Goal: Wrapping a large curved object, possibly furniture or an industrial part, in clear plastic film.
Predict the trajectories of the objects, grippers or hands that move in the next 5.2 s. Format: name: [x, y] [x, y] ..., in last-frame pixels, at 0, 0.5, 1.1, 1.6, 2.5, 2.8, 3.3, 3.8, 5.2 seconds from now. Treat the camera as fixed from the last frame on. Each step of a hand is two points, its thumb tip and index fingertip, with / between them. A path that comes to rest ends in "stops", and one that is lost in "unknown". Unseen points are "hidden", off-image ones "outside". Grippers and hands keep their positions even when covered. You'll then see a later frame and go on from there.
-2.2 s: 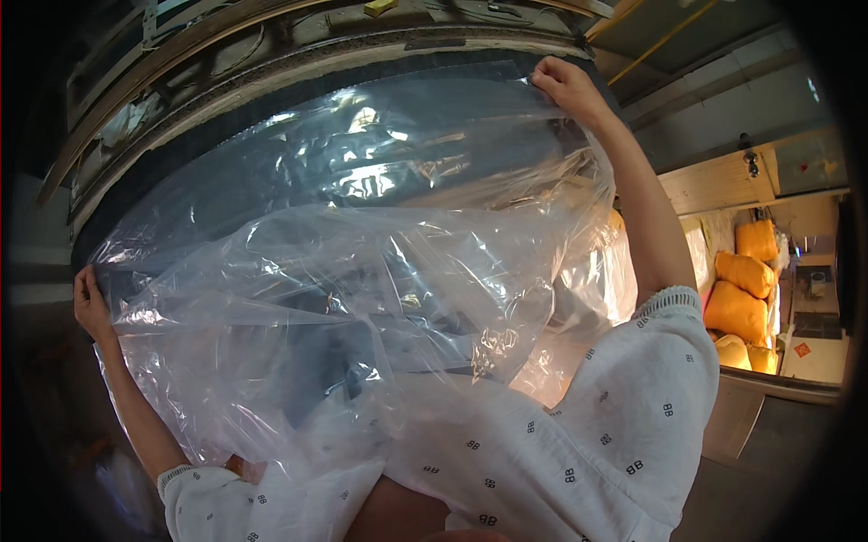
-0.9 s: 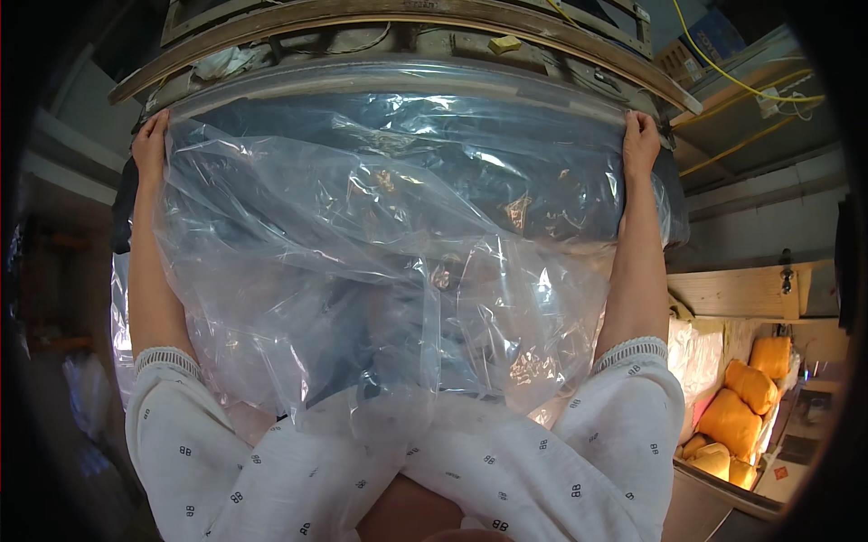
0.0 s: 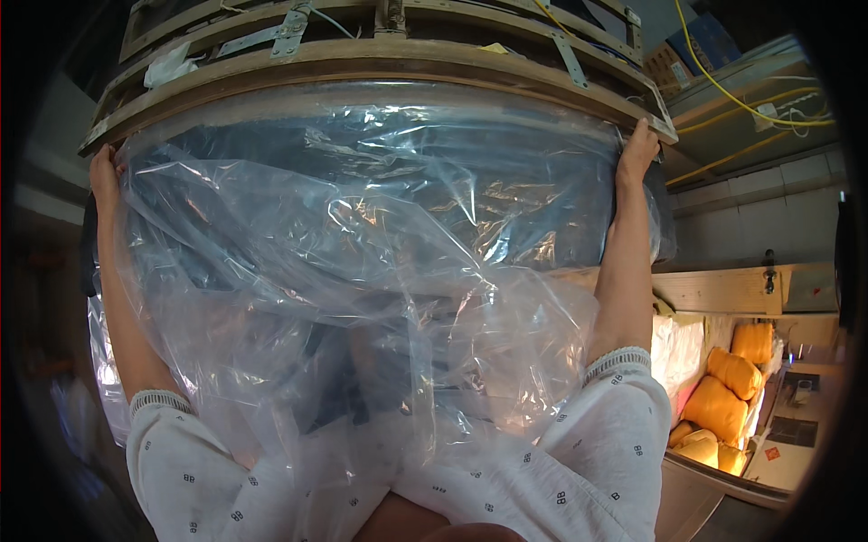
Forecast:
clear plastic sheet: [373, 264] [315, 371] [249, 369] [161, 525] [175, 443] [242, 477] [223, 441] hidden hidden
clear plastic sheet: hidden hidden hidden hidden hidden hidden hidden [615, 368] [589, 369]
wooden heat sealer press bar: [387, 57] outside stops
left hand: [104, 146]/[112, 148] [69, 228]/[75, 215] [198, 366]/[201, 351] [178, 428]/[157, 385] unknown
right hand: [641, 119]/[635, 130] [666, 183]/[650, 172] [407, 394]/[393, 341] [313, 364]/[269, 338] [104, 444]/[88, 431] [518, 152]/[500, 135] [586, 204]/[583, 179] [612, 382]/[609, 382] [577, 375]/[578, 377]

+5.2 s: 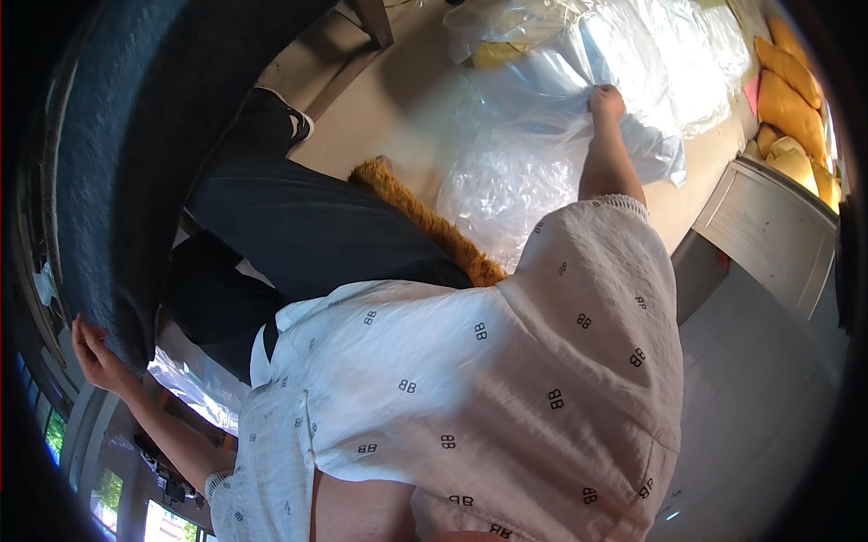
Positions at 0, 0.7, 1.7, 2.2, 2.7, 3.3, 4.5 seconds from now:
clear plastic sheet: [604, 75] [638, 61] [563, 27] [272, 56] [266, 137] [258, 109] [240, 108]
left hand: [85, 331]/[77, 316] [63, 261]/[56, 243] [358, 157]/[343, 84] [55, 360]/[50, 334] [92, 386]/[86, 398] [119, 338]/[100, 349] [101, 328]/[93, 339]
right hand: [592, 88]/[596, 91] [602, 41]/[601, 37] [139, 190]/[143, 155] unknown

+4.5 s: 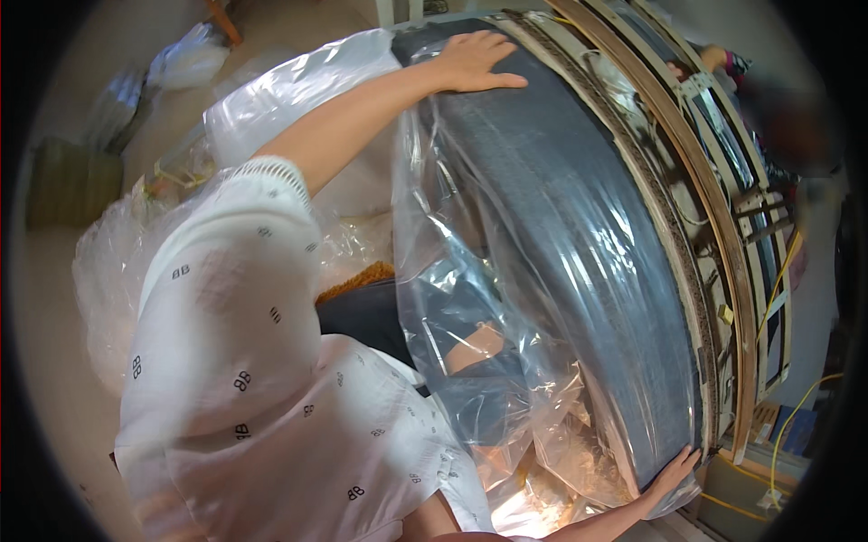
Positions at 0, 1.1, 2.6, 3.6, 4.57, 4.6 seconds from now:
clear plastic sheet: [542, 278] [585, 281] stops
clear plastic sheet: [298, 95] [272, 103] [464, 255] [530, 453] [449, 345] [450, 334]
left hand: [519, 84]/[511, 45] [284, 105]/[285, 103] outside [572, 350]/[602, 353] [387, 123]/[377, 151] [397, 111]/[384, 133]
right hand: [687, 444]/[699, 449] [717, 393]/[726, 394] [666, 442]/[679, 400] [637, 505]/[644, 506] [603, 456]/[635, 452] [610, 455]/[637, 450]

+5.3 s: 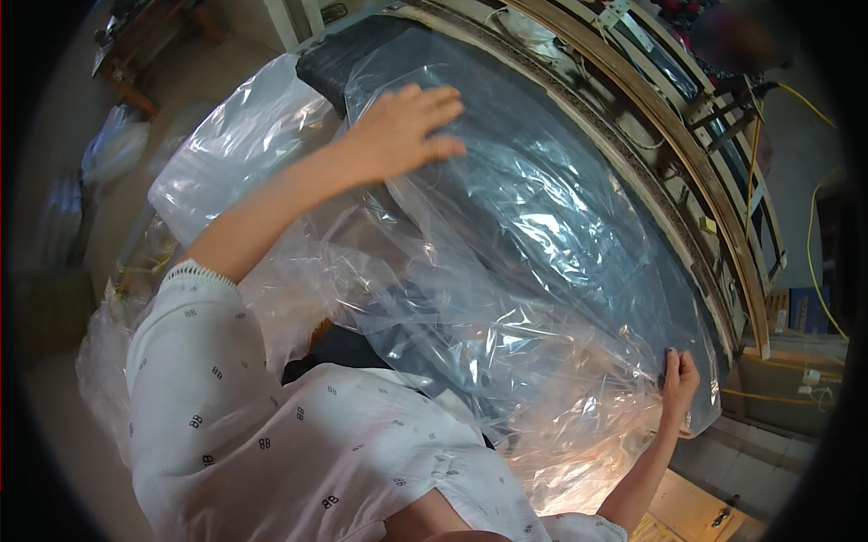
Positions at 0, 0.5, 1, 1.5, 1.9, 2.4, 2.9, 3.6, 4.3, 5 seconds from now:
clear plastic sheet: [529, 244] [530, 218] [538, 215] [534, 225] [537, 224] [528, 226] [543, 286] [573, 321] [572, 292] [565, 275]
clear plastic sheet: [468, 318] [483, 289] [486, 291] [464, 294] [464, 290] [462, 299] [527, 351] [541, 345] [559, 330] [558, 310]
left hand: [458, 164]/[461, 112] [473, 38]/[458, 46] [477, 36]/[472, 34] [394, 38]/[391, 37] [412, 37]/[404, 36] [409, 27]/[402, 27] [369, 11]/[365, 5] [265, 4]/[269, 3] outside outside
right hand: [673, 353]/[674, 372] [666, 354]/[671, 371] [671, 355]/[674, 368] [619, 436]/[617, 436] [610, 452]/[611, 449] [639, 447]/[649, 436] [656, 467]/[656, 463] [701, 372]/[701, 370] [751, 356]/[750, 355] [733, 342]/[733, 349]

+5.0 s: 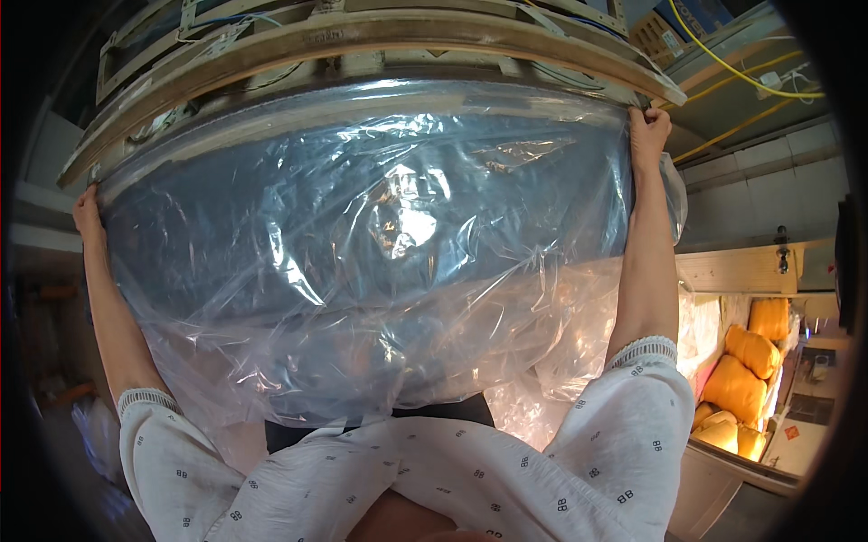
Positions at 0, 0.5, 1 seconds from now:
clear plastic sheet: [380, 230] [383, 227] [376, 252]
clear plastic sheet: [387, 278] [386, 273] [377, 304]
wooden heat sealer press bar: [346, 34] [347, 63] [341, 26]
left hand: [90, 189]/[93, 190] [72, 213]/[80, 210] [71, 204]/[68, 199]
right hand: [635, 107]/[642, 113] [660, 104]/[650, 104] [650, 198]/[646, 209]

